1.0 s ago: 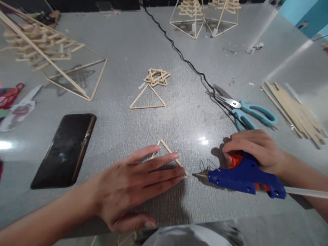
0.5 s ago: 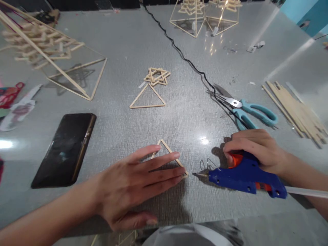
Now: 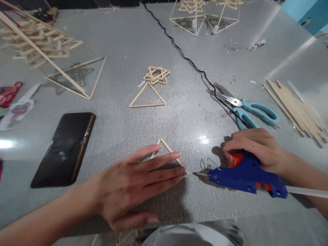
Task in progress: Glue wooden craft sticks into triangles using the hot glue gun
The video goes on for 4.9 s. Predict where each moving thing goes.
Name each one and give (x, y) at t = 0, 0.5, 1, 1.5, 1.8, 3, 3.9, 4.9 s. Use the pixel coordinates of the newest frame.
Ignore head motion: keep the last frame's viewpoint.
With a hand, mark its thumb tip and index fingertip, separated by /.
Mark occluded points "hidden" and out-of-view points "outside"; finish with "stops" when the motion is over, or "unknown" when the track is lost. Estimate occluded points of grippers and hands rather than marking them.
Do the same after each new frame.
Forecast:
blue hot glue gun: (245, 176) (245, 175) (245, 175) (231, 152) (225, 142) (226, 151) (220, 124) (209, 122)
left hand: (156, 216)/(181, 179) (157, 216)/(183, 180) (158, 215)/(185, 178) (158, 214)/(182, 179) (158, 209)/(183, 178) (157, 205)/(181, 179) (156, 201)/(180, 181) (157, 199)/(180, 180)
right hand: (230, 153)/(224, 152) (230, 153)/(225, 151) (229, 153)/(225, 152) (226, 142)/(223, 130) (227, 140)/(224, 120) (228, 143)/(220, 133) (200, 149)/(200, 155) (193, 152)/(191, 155)

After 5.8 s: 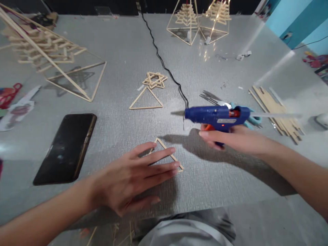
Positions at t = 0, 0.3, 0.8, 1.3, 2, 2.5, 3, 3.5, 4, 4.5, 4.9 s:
blue hot glue gun: (218, 118) (237, 163) (229, 178) (223, 183) stops
left hand: (154, 192)/(178, 173) (152, 187)/(177, 174) (159, 191)/(178, 173) (163, 194)/(178, 172) (162, 194)/(178, 174) (159, 196)/(181, 174) (159, 196)/(181, 174) stops
right hand: (198, 133)/(208, 144) (219, 148)/(218, 146) (219, 150)/(214, 153) (215, 154)/(214, 157) (217, 155)/(217, 160) stops

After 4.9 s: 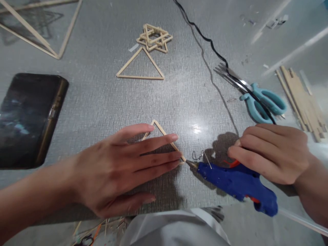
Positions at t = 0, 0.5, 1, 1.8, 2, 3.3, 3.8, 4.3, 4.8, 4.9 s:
right hand: (231, 149)/(232, 155) (231, 150)/(231, 155) (234, 152)/(231, 156) (233, 151)/(231, 155) (237, 153)/(231, 155) (233, 151)/(230, 156) (236, 147)/(230, 157) (235, 147)/(232, 156) (234, 149)/(229, 158) (233, 150)/(228, 156)

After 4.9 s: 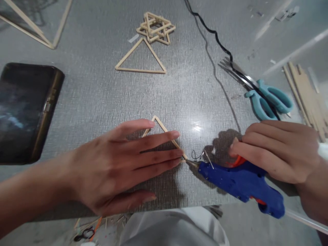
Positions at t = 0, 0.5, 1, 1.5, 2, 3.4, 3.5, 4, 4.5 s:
blue hot glue gun: (242, 183) (243, 183) (244, 182) (243, 143) (235, 120) (227, 120) stops
wooden craft stick triangle: (158, 143) (158, 143) (159, 143) (159, 143) (158, 143) (157, 146) (158, 146) (158, 145) (158, 151)
left hand: (159, 189)/(180, 162) (157, 191)/(184, 169) (159, 191)/(181, 164) (156, 190)/(182, 165) (155, 191)/(185, 166) (153, 184)/(181, 166) (152, 184)/(181, 166) (154, 188)/(181, 166) (136, 154)/(153, 152)
right hand: (237, 149)/(232, 155) (242, 148)/(231, 154) (237, 145)/(233, 155) (243, 127)/(241, 115) (249, 115)/(247, 82) (193, 167)/(194, 155) (193, 167)/(193, 156) (192, 167)/(192, 156) (193, 167)/(192, 158)

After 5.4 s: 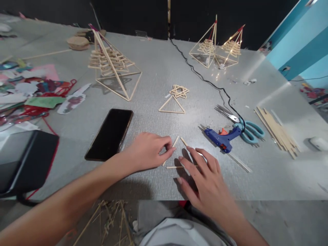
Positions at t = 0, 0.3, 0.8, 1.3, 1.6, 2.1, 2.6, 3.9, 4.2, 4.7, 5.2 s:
right hand: (182, 177)/(179, 159) (180, 178)/(180, 157) (180, 178)/(181, 157) (180, 177)/(181, 157) (180, 177)/(181, 156) (180, 177)/(181, 157) (180, 177)/(181, 158) (180, 177)/(180, 157) (201, 172)/(195, 156) (237, 141)/(225, 131) (228, 137)/(215, 130)

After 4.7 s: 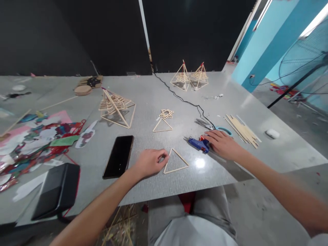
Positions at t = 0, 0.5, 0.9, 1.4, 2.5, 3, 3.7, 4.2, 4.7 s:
blue hot glue gun: (199, 145) (197, 144) (194, 127) (200, 100) (192, 111) (190, 112) (194, 100) (182, 114) (185, 112)
right hand: (213, 143)/(204, 137) (206, 141)/(197, 138) (203, 117)/(199, 120) (203, 99)/(203, 107) (189, 117)/(190, 120) (188, 119)/(191, 121) (195, 111)/(198, 108) (184, 122)/(189, 119) (190, 121)/(192, 119)

